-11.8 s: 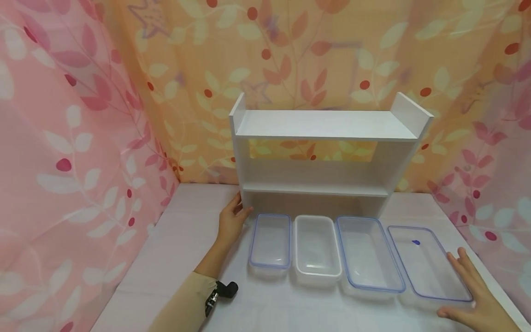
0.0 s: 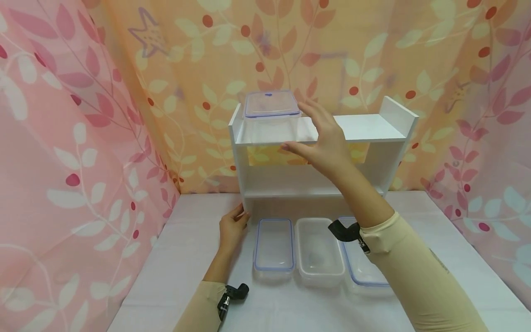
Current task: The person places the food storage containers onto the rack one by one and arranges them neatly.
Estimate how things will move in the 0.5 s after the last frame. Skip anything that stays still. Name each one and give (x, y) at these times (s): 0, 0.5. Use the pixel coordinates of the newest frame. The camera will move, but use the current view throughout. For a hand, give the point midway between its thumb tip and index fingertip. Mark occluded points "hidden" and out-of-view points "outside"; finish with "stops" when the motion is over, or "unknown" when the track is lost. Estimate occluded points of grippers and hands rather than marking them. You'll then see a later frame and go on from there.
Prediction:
right hand: (289, 123) (310, 139)

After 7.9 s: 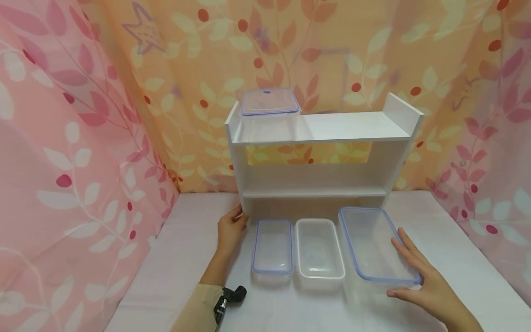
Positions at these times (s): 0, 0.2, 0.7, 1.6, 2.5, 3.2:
large clear container with blue-rimmed lid: (378, 250) (381, 248) (383, 245) (384, 234) (385, 214) (388, 197)
right hand: (393, 270) (396, 267) (398, 264) (402, 253) (406, 229) (411, 212)

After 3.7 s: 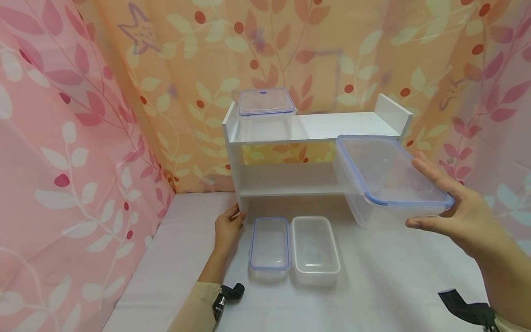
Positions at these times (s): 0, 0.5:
large clear container with blue-rimmed lid: (389, 181) (396, 167)
right hand: (413, 195) (423, 180)

